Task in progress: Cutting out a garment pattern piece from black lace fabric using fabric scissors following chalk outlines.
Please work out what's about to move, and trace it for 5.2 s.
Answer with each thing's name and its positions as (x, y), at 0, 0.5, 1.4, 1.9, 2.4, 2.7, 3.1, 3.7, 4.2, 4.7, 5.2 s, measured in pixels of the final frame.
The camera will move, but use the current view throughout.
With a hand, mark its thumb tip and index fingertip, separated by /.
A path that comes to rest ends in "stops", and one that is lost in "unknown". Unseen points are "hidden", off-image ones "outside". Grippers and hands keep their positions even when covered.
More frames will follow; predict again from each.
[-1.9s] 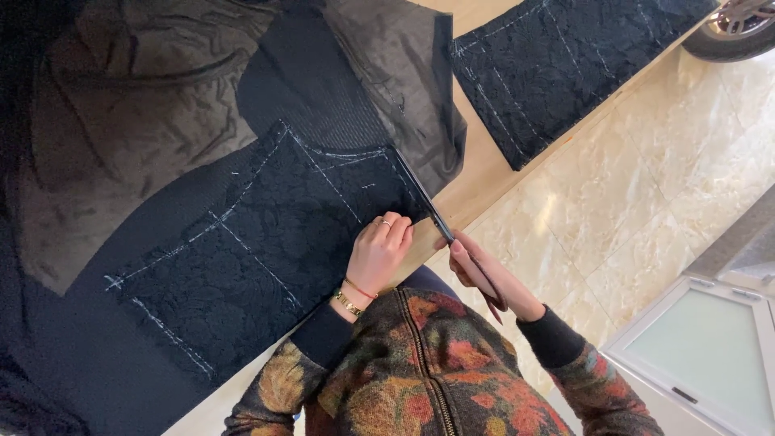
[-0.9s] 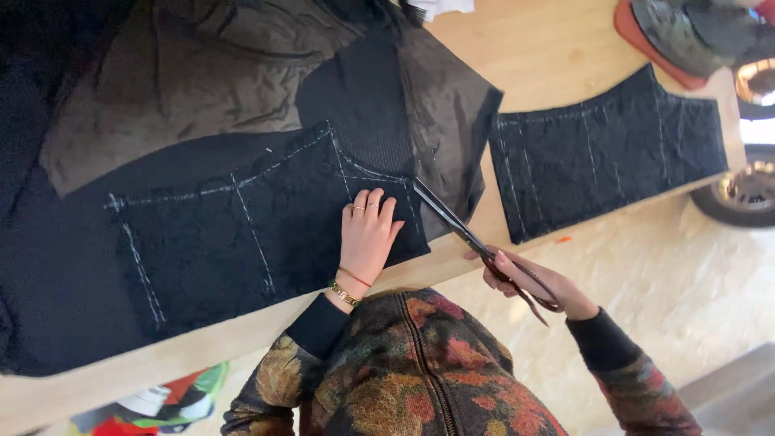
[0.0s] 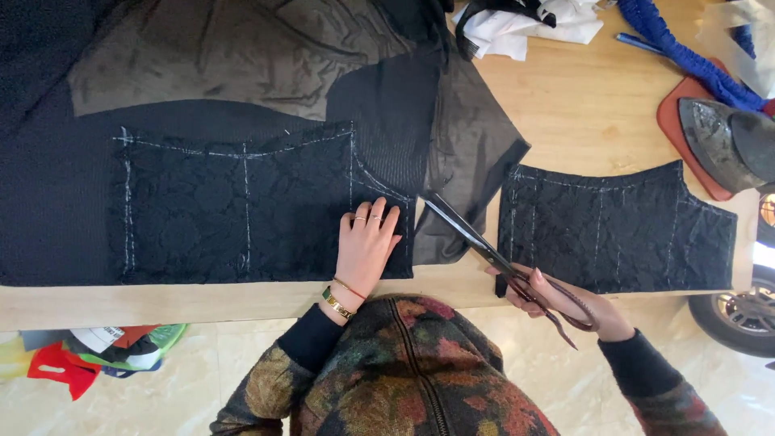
large tailor's scissors: (500, 263) (496, 267) (497, 252) (490, 241) (488, 240) (477, 234) (481, 237) (492, 246) (493, 249) (477, 240) (490, 245)
left hand: (397, 234)/(396, 213) (410, 230)/(406, 207) (408, 232)/(405, 205) (407, 232)/(402, 203) (405, 233)/(400, 203) (405, 233)/(400, 207) (403, 229)/(396, 206) (413, 208)/(401, 205) (404, 208)/(399, 206) (402, 207)/(400, 210) (399, 206)/(402, 198)
right hand: (530, 257)/(504, 299) (533, 264)/(498, 302) (528, 242)/(502, 283) (506, 249)/(471, 243) (499, 245)/(473, 243) (487, 241)/(462, 252) (491, 240)/(462, 249) (509, 246)/(485, 268) (512, 249)/(483, 261) (491, 243)/(462, 238) (509, 246)/(481, 265)

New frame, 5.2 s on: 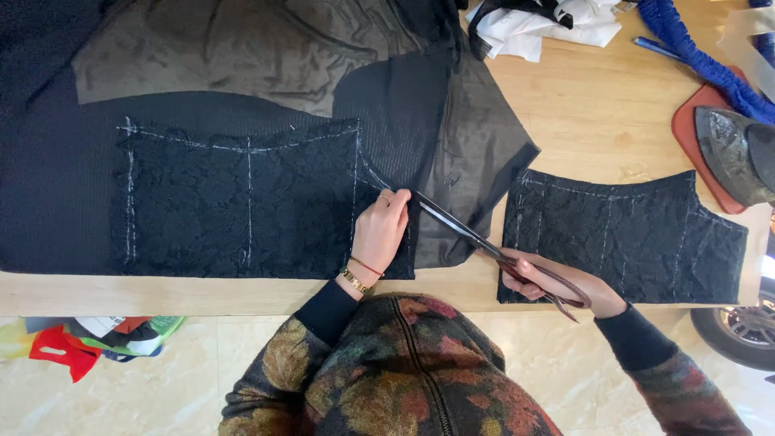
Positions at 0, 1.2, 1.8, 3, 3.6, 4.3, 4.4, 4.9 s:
large tailor's scissors: (493, 251) (494, 257) (484, 246) (485, 243) (483, 241) (482, 245) (475, 243) (469, 244)
left hand: (402, 206)/(405, 198) (403, 213)/(398, 202) (402, 213)/(401, 209) (399, 215)/(393, 212) (398, 216)/(390, 213) (389, 218)/(377, 212) stops
right hand: (512, 253)/(483, 270) (521, 258)/(504, 292) (501, 250)/(469, 244) (497, 248)/(469, 242) (492, 246)/(466, 238) (514, 249)/(485, 279) (505, 246)/(475, 273) (494, 248)/(469, 271)

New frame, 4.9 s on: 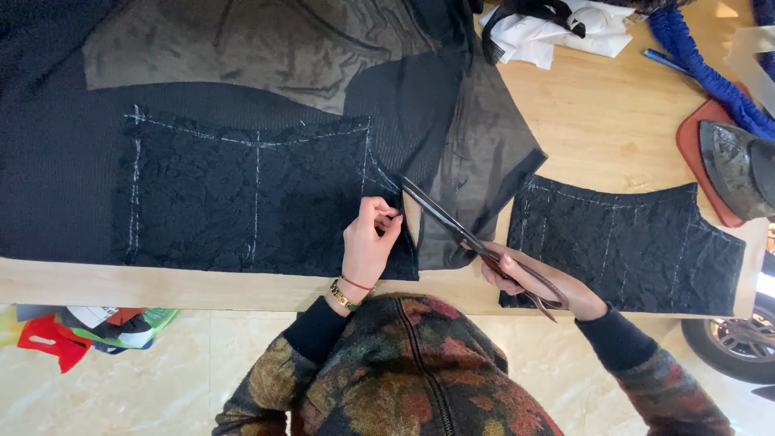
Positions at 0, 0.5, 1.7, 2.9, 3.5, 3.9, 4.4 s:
large tailor's scissors: (477, 246) (474, 247) (460, 248) (451, 259) (429, 252) stops
left hand: (397, 218)/(387, 211) (399, 220)/(388, 213) (387, 219)/(376, 213) (373, 219)/(360, 210) (368, 222)/(353, 214) stops
right hand: (504, 251)/(475, 274) (494, 245)/(463, 264) (471, 251)/(441, 253) (472, 262)/(442, 290) (444, 252)/(417, 277) (451, 255)/(415, 274) (444, 258)/(414, 267)

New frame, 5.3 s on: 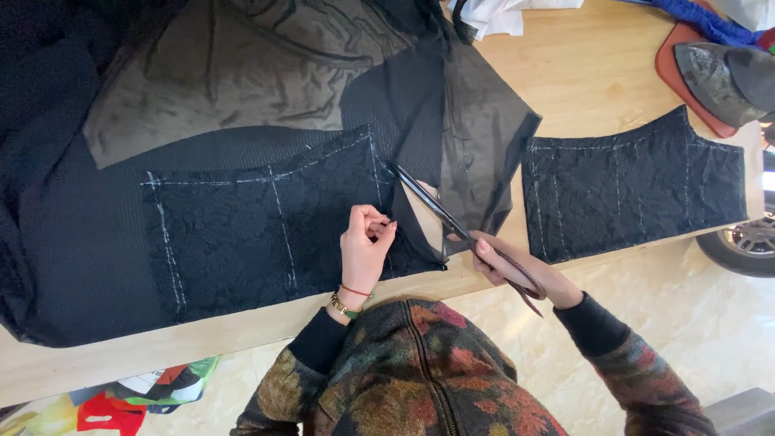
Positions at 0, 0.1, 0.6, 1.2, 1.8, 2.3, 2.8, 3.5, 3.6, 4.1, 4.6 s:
large tailor's scissors: (465, 235) (466, 238) (452, 239) (433, 240) (432, 245) (428, 240) (413, 232) stops
left hand: (392, 224)/(378, 219) (391, 224)/(377, 219) (378, 226)/(364, 221) (373, 226)/(360, 220) (368, 225)/(354, 219) stops
right hand: (480, 238)/(459, 258) (483, 238)/(461, 260) (475, 247)/(447, 261) (444, 251)/(421, 248) (441, 255)/(419, 259) (442, 248)/(413, 253) (417, 243)/(403, 245) (420, 238)/(402, 247) (419, 236)/(401, 244) (413, 230)/(399, 228) (420, 234)/(404, 242)

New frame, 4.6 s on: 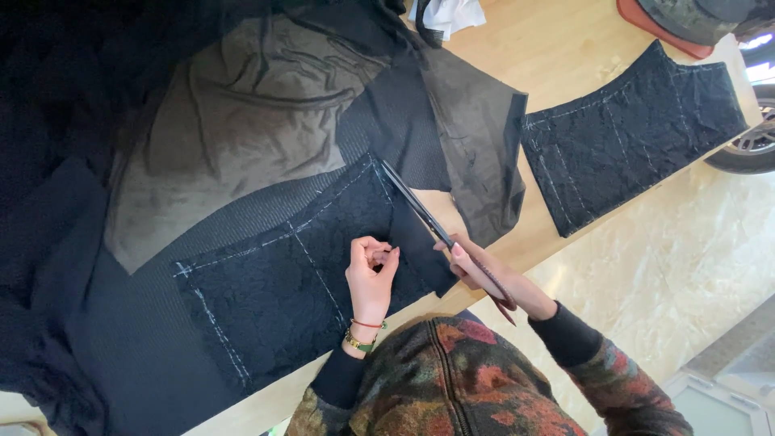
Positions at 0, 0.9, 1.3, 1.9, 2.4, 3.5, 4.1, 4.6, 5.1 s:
large tailor's scissors: (446, 239) (439, 227) (462, 209) (472, 125) (445, 100) (420, 100) (416, 104) (396, 120) (392, 130)
left hand: (395, 248)/(380, 247) (399, 250)/(385, 248) (440, 234)/(420, 228) (415, 181)/(388, 172) (415, 183)/(392, 171) (418, 183)/(391, 170) (420, 191)/(397, 176) (405, 300)/(392, 299) (403, 301)/(386, 301)
right hand: (454, 243)/(439, 254) (448, 228)/(430, 233) (475, 197)/(463, 233) (484, 105)/(498, 145) (462, 82)/(477, 102) (443, 94)/(424, 106) (428, 105)/(427, 117) (416, 117)/(405, 135) (408, 126)/(412, 144)

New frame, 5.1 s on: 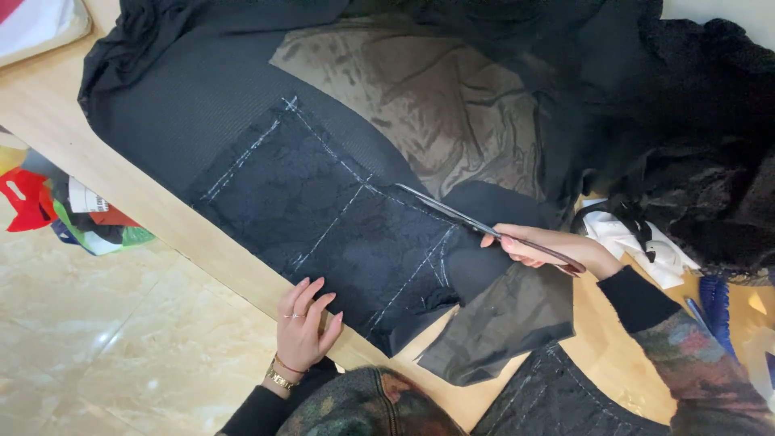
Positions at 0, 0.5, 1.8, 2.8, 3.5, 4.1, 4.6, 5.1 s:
large tailor's scissors: (489, 230) (480, 229) (436, 217) (394, 200) (369, 181) (346, 166) (345, 165) (308, 217)
left hand: (340, 312)/(334, 297) (341, 312)/(335, 297) (338, 313)/(334, 299) (248, 241)/(242, 231) (242, 242)/(240, 234) (238, 243)/(240, 237) (173, 189)/(171, 183) (146, 172)/(143, 159)
right hand: (501, 242)/(485, 253) (484, 238)/(479, 252) (440, 227)/(440, 245) (391, 204)/(403, 227) (365, 187)/(367, 210) (343, 169)/(349, 198) (337, 164)/(346, 194) (304, 248)/(308, 227)

